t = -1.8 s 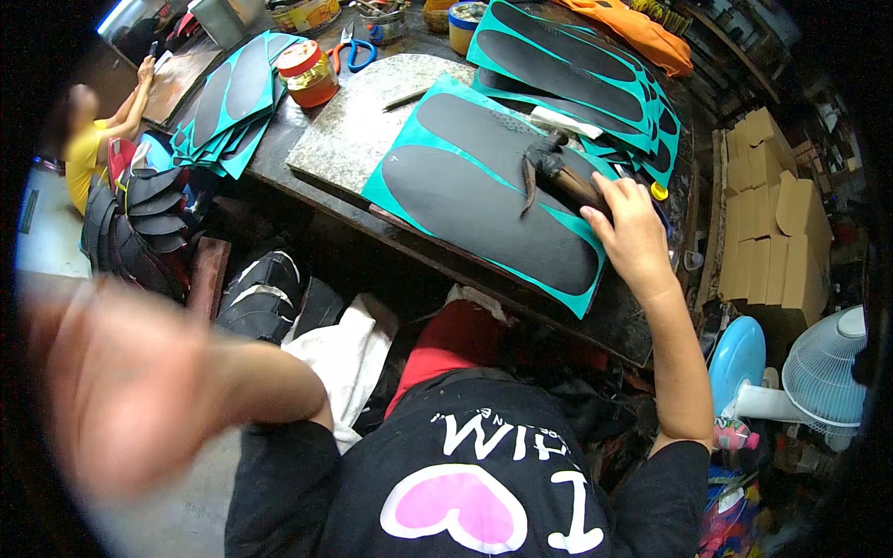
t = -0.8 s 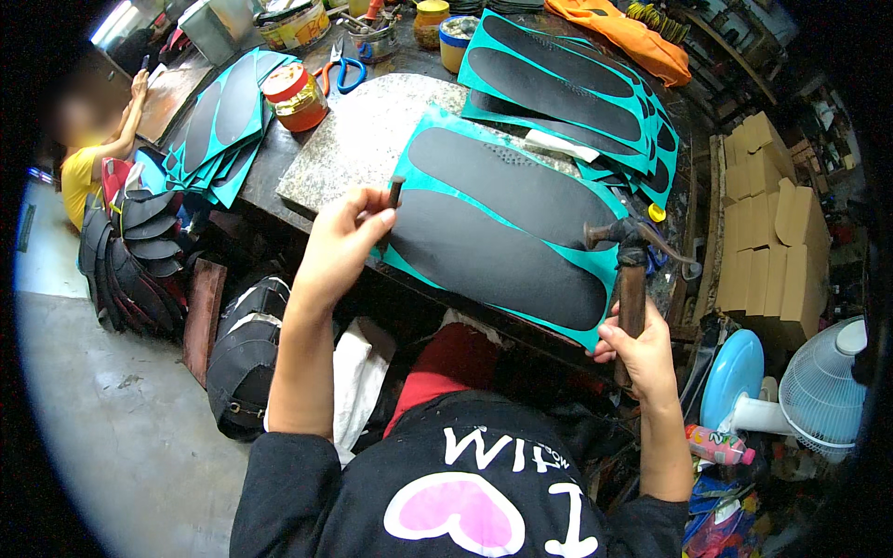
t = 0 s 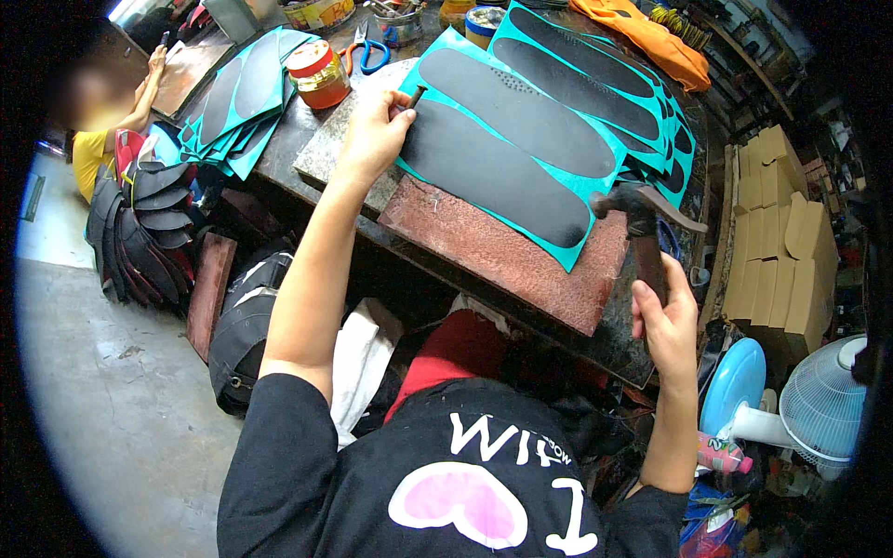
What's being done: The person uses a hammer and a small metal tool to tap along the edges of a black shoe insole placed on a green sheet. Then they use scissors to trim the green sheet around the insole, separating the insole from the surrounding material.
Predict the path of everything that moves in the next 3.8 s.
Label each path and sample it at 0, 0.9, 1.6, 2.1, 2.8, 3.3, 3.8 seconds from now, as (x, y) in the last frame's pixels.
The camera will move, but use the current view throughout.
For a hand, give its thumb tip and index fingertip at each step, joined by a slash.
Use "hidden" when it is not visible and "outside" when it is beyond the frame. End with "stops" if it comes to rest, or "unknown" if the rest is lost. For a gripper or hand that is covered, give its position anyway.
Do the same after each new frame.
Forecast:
claw hammer with wooden handle: (643, 240) (606, 239) (603, 191) (597, 150) (602, 156) (599, 161) (606, 168)
small metal hole punch: (412, 106) (479, 116) (462, 112) (467, 109) (477, 114) (516, 121) (523, 128)
left hand: (411, 115)/(406, 105) (480, 117)/(474, 108) (474, 113)/(470, 109) (484, 113)/(480, 103) (492, 117)/(488, 110) (516, 129)/(512, 120) (522, 133)/(519, 124)
right hand: (636, 281)/(640, 258) (611, 271)/(621, 250) (616, 216)/(624, 174) (603, 176)/(613, 134) (607, 182)/(620, 139) (607, 185)/(618, 140) (621, 195)/(634, 156)

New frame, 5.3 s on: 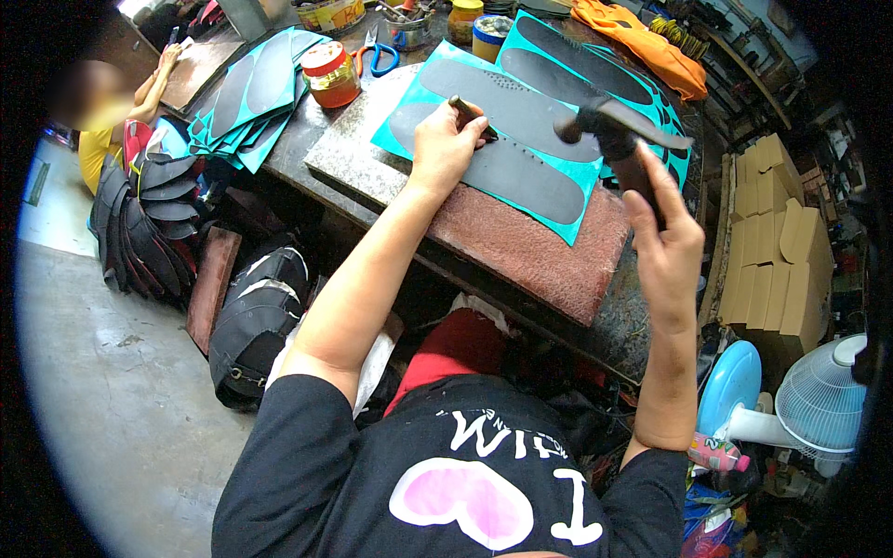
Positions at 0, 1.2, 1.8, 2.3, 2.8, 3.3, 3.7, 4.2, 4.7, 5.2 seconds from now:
claw hammer with wooden handle: (622, 153) (657, 148) (658, 168) (669, 176) (612, 168) (586, 155) (615, 155) (614, 165) (633, 173) (618, 173)
small metal hole punch: (472, 117) (496, 121) (514, 128) (526, 133) (469, 114) (505, 123) (522, 128) (528, 134) (536, 142) (481, 121)
left hand: (485, 120)/(479, 115) (509, 130)/(503, 124) (526, 142)/(522, 133) (536, 147)/(532, 135) (483, 116)/(479, 113) (507, 128)/(503, 120) (521, 142)/(518, 133) (526, 144)/(524, 133) (538, 151)/(533, 142) (493, 126)/(489, 122)
right hand: (629, 195)/(645, 150) (648, 184)/(669, 142) (642, 197)/(662, 156) (645, 205)/(670, 170) (620, 193)/(633, 154) (591, 179)/(605, 139) (606, 187)/(621, 150) (615, 195)/(637, 155) (621, 203)/(640, 168) (622, 198)/(637, 158)

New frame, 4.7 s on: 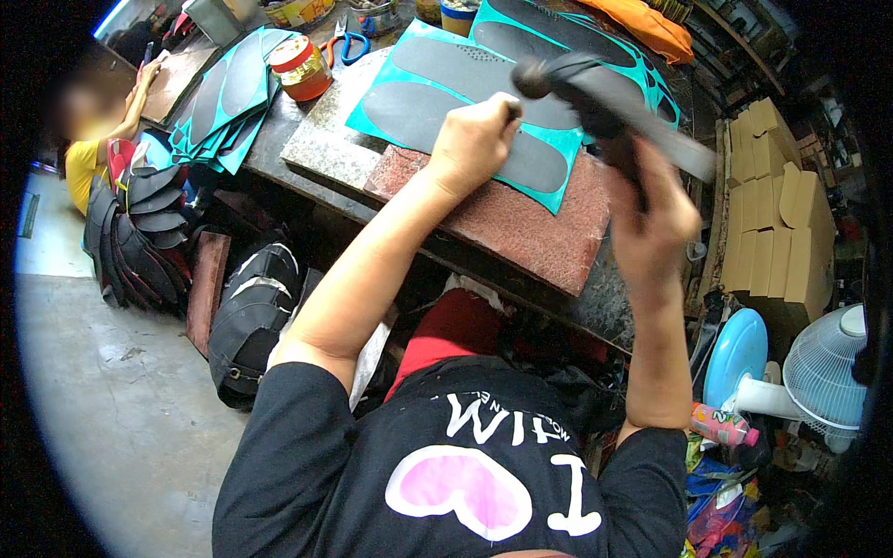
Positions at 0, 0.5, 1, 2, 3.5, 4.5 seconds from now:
claw hammer with wooden handle: (611, 134) (597, 136) (592, 124) (587, 136) (608, 145) (588, 233)
small metal hole punch: (512, 113) (454, 98) (455, 96) (498, 103) (466, 101) (658, 156)
left hand: (515, 122)/(509, 113) (467, 101)/(462, 97) (478, 98)/(473, 93) (499, 109)/(493, 99) (477, 101)/(474, 97) (651, 173)/(655, 160)
right hand: (601, 166)/(618, 128) (603, 162)/(616, 119) (595, 153)/(609, 108) (591, 164)/(604, 123) (608, 169)/(625, 130) (586, 255)/(602, 213)

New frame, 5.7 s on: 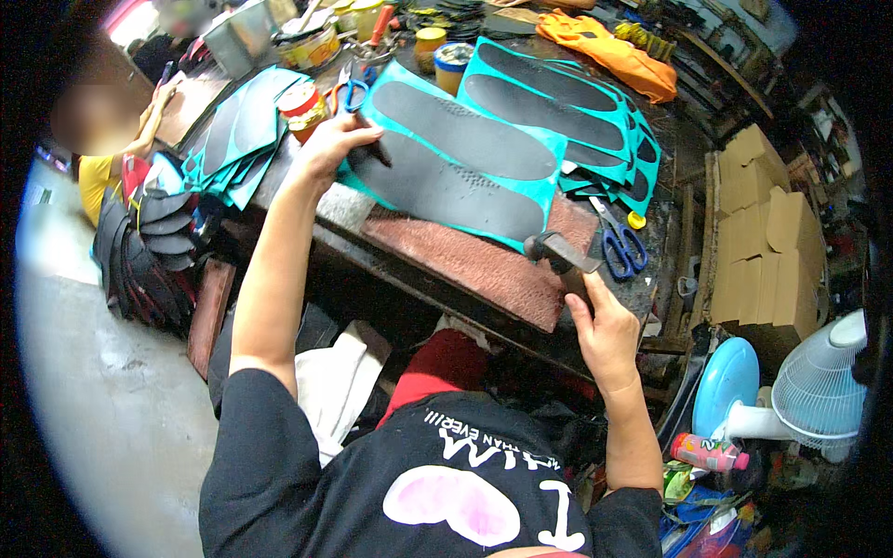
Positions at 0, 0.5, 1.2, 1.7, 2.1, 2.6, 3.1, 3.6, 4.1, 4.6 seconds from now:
claw hammer with wooden handle: (575, 278) (578, 309) (584, 299) (583, 296) (647, 296) (623, 240) (599, 265) (597, 213) (578, 179) (570, 166)
small metal hole punch: (373, 146) (490, 62) (260, 122) (205, 108) (316, 163) (349, 151) (408, 147) (430, 119) (448, 138) (449, 135)
green sheet with two black insoles: (453, 156) (554, 76) (534, 105) stops
green sheet with two black insoles: (237, 123) (237, 123) (233, 123) (202, 112) (447, 107) (473, 223) (479, 239) (471, 235) stops
left hand: (383, 127)/(379, 127) (502, 61)/(489, 57) (277, 136)/(253, 123) (218, 97)/(207, 104) (340, 173)/(339, 167) (380, 176)/(362, 160) (413, 187)/(404, 149) (444, 122)/(443, 131) (462, 142)/(459, 137) (466, 136)/(465, 132)
right hand: (570, 297)/(585, 260) (578, 327)/(589, 306) (586, 322)/(599, 295) (584, 317)/(595, 289) (646, 308)/(640, 295) (622, 255)/(614, 250) (596, 286)/(599, 270) (598, 237)/(605, 221) (577, 198)/(587, 167) (569, 189)/(580, 151)

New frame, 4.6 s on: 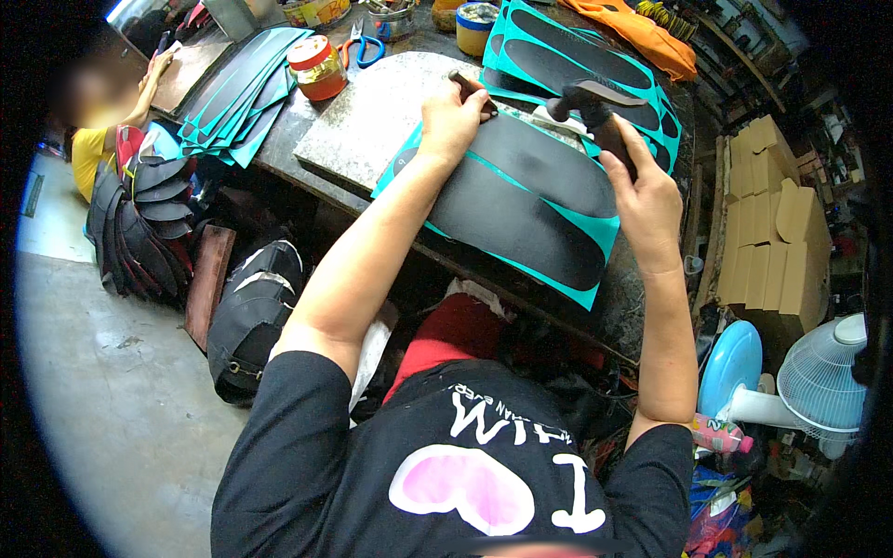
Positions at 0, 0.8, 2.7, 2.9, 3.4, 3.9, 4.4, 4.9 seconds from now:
claw hammer with wooden handle: (604, 130) (649, 109) (632, 160) (617, 148) (578, 126) (590, 121) (604, 131) (599, 135)
small metal hole punch: (472, 92) (498, 95) (470, 68) (469, 89) (515, 107) (526, 102) (536, 106) (540, 109)
left hand: (490, 93)/(488, 89) (513, 105)/(507, 100) (499, 78)/(497, 78) (485, 94)/(484, 94) (512, 109)/(507, 95) (526, 112)/(522, 102) (532, 115)/(529, 104) (543, 118)/(536, 109)
right hand: (603, 153)/(615, 116) (636, 139)/(658, 96) (633, 179)/(647, 141) (618, 170)/(631, 130) (585, 142)/(599, 98) (599, 140)/(616, 100) (607, 150)/(627, 108) (609, 155)/(627, 113)

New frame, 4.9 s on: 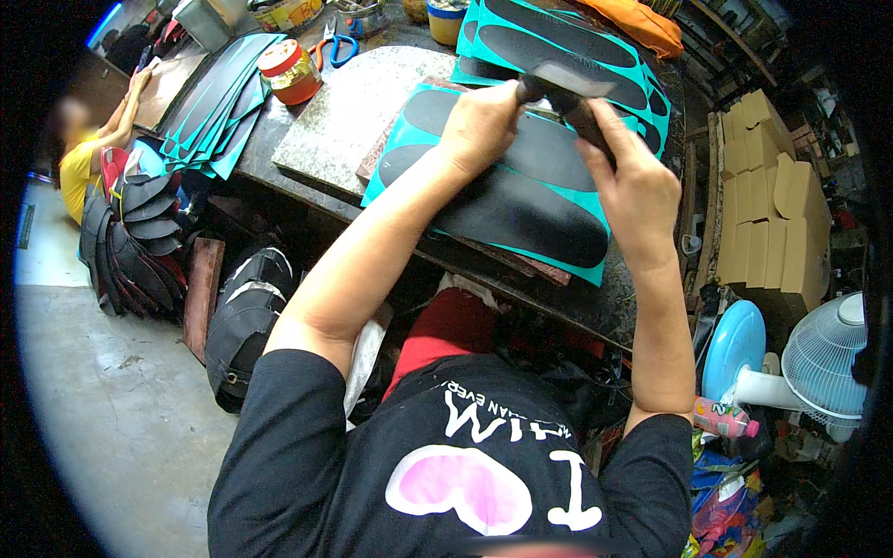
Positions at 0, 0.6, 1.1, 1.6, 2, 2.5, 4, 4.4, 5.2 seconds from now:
claw hammer with wooden handle: (579, 117) (602, 130) (599, 211) (643, 115) (608, 122) (609, 124) (633, 109) (624, 126) (615, 121)
small metal hole punch: (519, 95) (493, 79) (441, 65) (467, 91) (466, 88) (476, 90) (471, 91) (470, 88) (514, 100)
green sheet with two black insoles: (497, 177) (497, 177) (484, 191) (496, 181) stops
left hand: (523, 104)/(515, 94) (507, 90)/(503, 83) (462, 72)/(461, 69) (484, 98)/(478, 96) (487, 96)/(481, 91) (495, 96)/(490, 91) (487, 97)/(482, 92) (492, 93)/(488, 91) (522, 114)/(517, 104)
right hand: (592, 138)/(608, 92) (602, 155)/(616, 116) (599, 226)/(607, 212) (636, 157)/(653, 115) (607, 149)/(622, 108) (607, 150)/(624, 108) (624, 146)/(644, 96) (621, 152)/(637, 111) (605, 153)/(625, 113)

